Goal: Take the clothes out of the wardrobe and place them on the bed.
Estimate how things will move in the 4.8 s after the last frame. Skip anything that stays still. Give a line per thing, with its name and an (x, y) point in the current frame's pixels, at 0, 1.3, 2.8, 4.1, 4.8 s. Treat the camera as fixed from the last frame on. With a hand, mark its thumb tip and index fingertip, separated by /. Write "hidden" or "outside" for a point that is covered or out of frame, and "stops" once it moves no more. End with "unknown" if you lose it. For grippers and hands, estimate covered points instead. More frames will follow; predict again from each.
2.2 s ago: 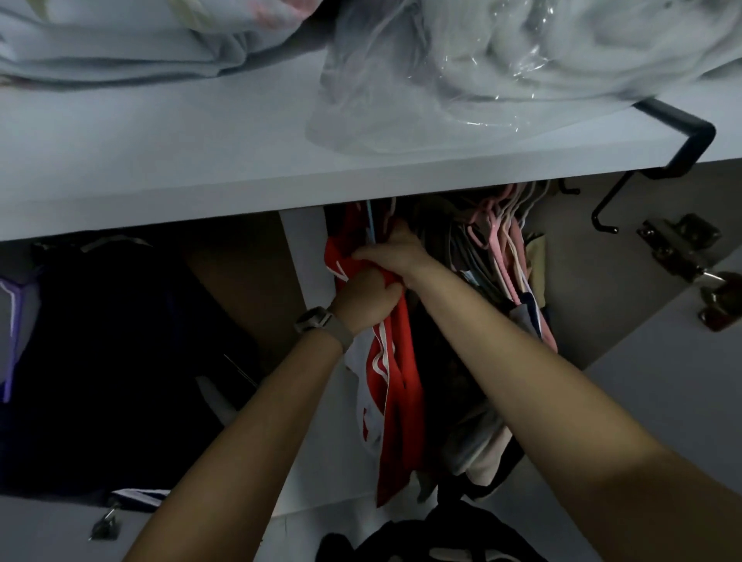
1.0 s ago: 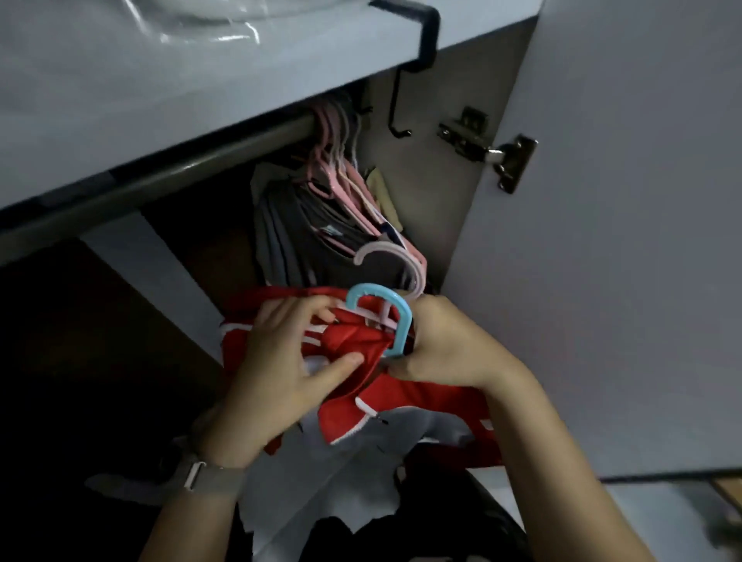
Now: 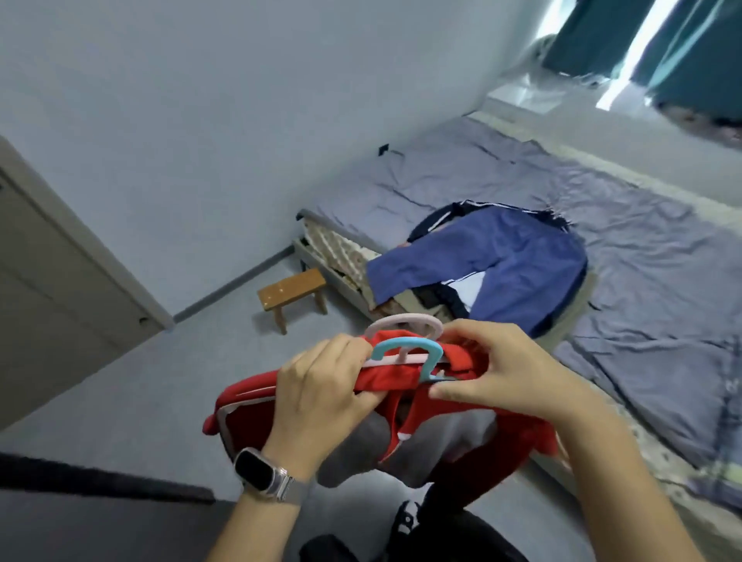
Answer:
red and white jackets on hangers: (394, 423) (530, 189) (522, 195) hidden hidden
left hand: (389, 366)/(361, 362) (541, 135)/(549, 117) (418, 197)/(415, 188) unknown
right hand: (427, 393)/(423, 342) (583, 143)/(591, 158) (438, 186)/(434, 187) unknown

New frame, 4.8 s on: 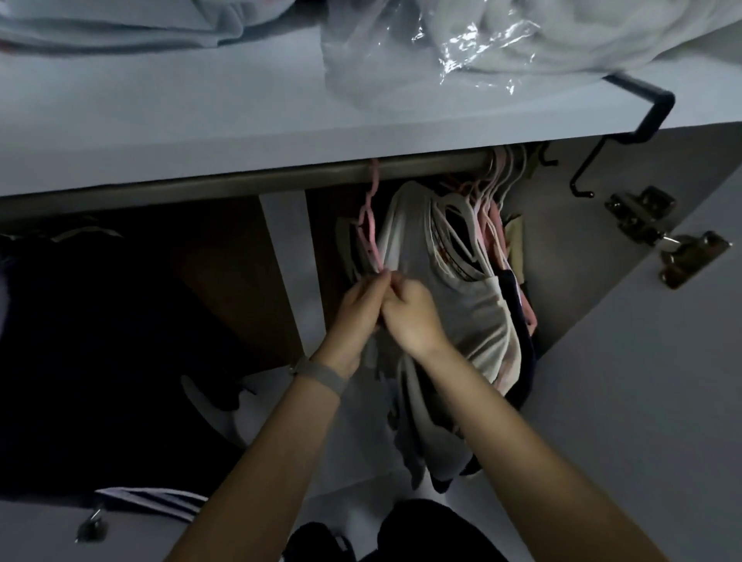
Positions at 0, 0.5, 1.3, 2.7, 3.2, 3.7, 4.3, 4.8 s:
gray printed T-shirt and white top on hangers: (412, 348) (388, 334) (343, 355) (369, 401) outside hidden hidden hidden
left hand: (385, 273)/(399, 273) (366, 273)/(364, 258) (351, 278)/(338, 237) (414, 337)/(408, 333) outside unknown
right hand: (379, 287)/(369, 293) (459, 261)/(478, 241) (372, 261)/(366, 266) (452, 424)/(438, 432) outside unknown

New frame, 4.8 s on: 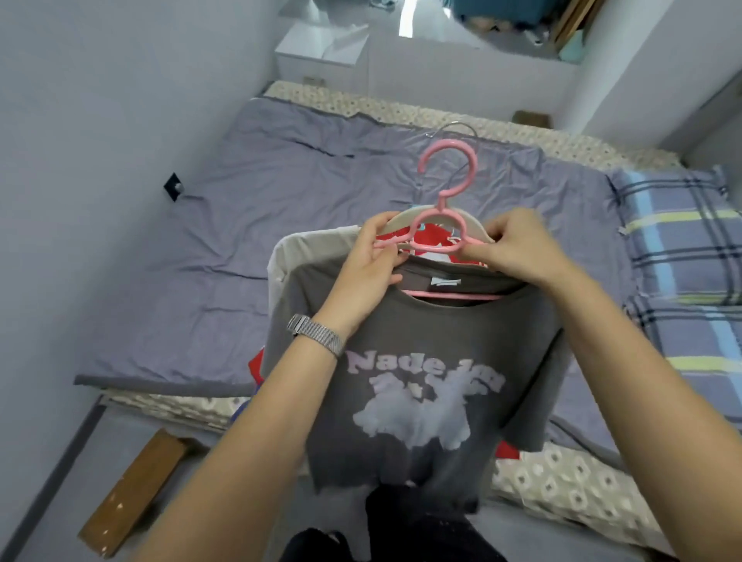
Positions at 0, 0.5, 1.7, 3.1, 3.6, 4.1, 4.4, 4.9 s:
gray printed T-shirt and white top on hangers: (417, 377) (409, 320) (404, 339) stops
left hand: (396, 240)/(408, 217) (355, 259)/(354, 249) (350, 375)/(362, 368) (327, 331)/(337, 326) outside unknown
right hand: (449, 253)/(496, 262) (436, 260)/(440, 246) (428, 336)/(422, 340) (365, 331)/(360, 332) outside unknown

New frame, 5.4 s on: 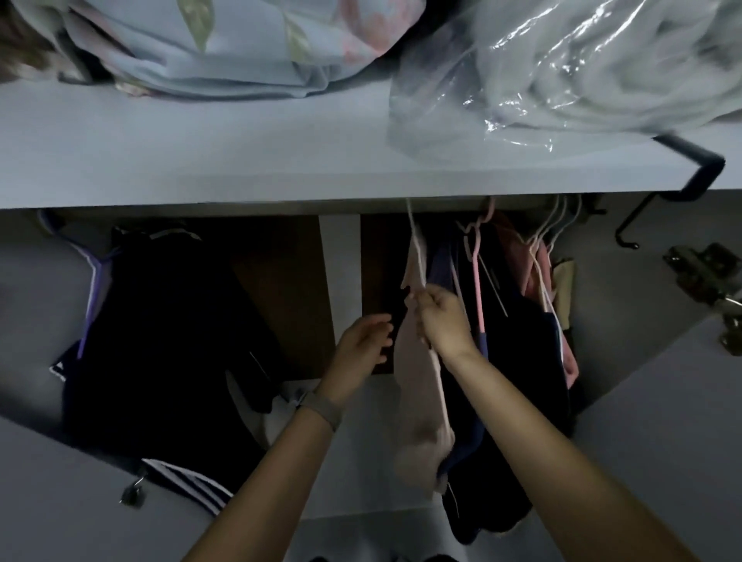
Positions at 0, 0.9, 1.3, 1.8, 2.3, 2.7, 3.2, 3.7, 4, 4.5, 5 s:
pale pink T-shirt on white hanger: (420, 377) (332, 420) (317, 428) (405, 546) outside hidden hidden hidden hidden hidden hidden
blue shirt on pink hanger: (466, 382) (408, 376) (410, 481) (435, 410) outside hidden hidden hidden hidden hidden hidden
left hand: (385, 323)/(394, 317) (324, 322)/(337, 323) (347, 351)/(370, 349) outside unknown
right hand: (420, 290)/(409, 302) (358, 305)/(357, 320) (343, 369)/(327, 368) outside unknown

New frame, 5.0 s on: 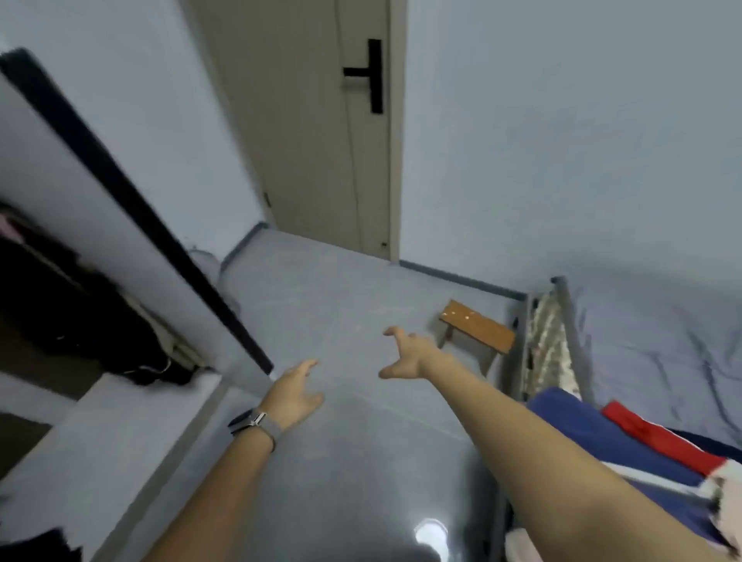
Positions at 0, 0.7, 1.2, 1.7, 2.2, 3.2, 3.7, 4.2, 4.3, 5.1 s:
left hand: (321, 399)/(317, 361) outside outside outside outside outside outside outside outside outside
right hand: (379, 373)/(390, 334) outside outside outside outside outside outside outside outside outside

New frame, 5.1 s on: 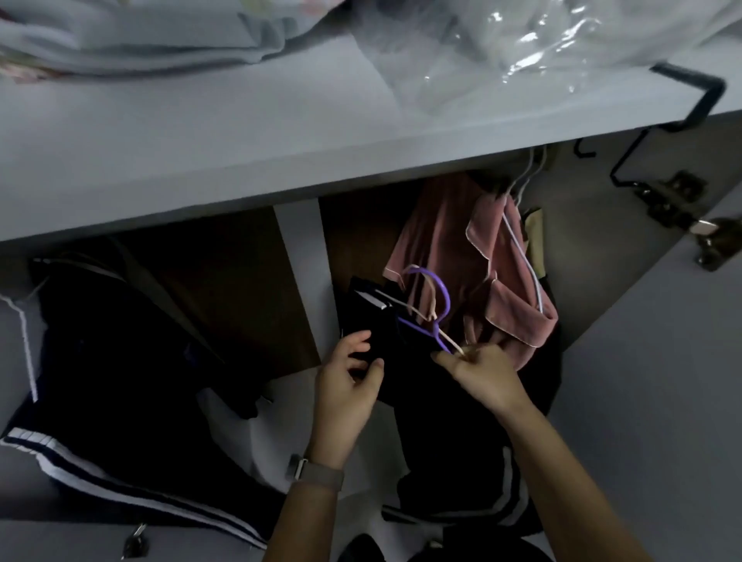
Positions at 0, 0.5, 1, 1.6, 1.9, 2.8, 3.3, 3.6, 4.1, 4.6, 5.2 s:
black piped garment on beige hanger: (388, 324) (459, 445) (487, 494) outside hidden hidden hidden hidden hidden hidden hidden
navy striped pants on purple hanger: (458, 429) (554, 470) outside outside hidden hidden hidden hidden hidden hidden hidden
left hand: (380, 358)/(374, 331) (518, 360)/(473, 365) (578, 458)/(526, 441) outside unknown
right hand: (433, 353)/(461, 382) (534, 382)/(575, 426) (644, 523)/outside outside unknown

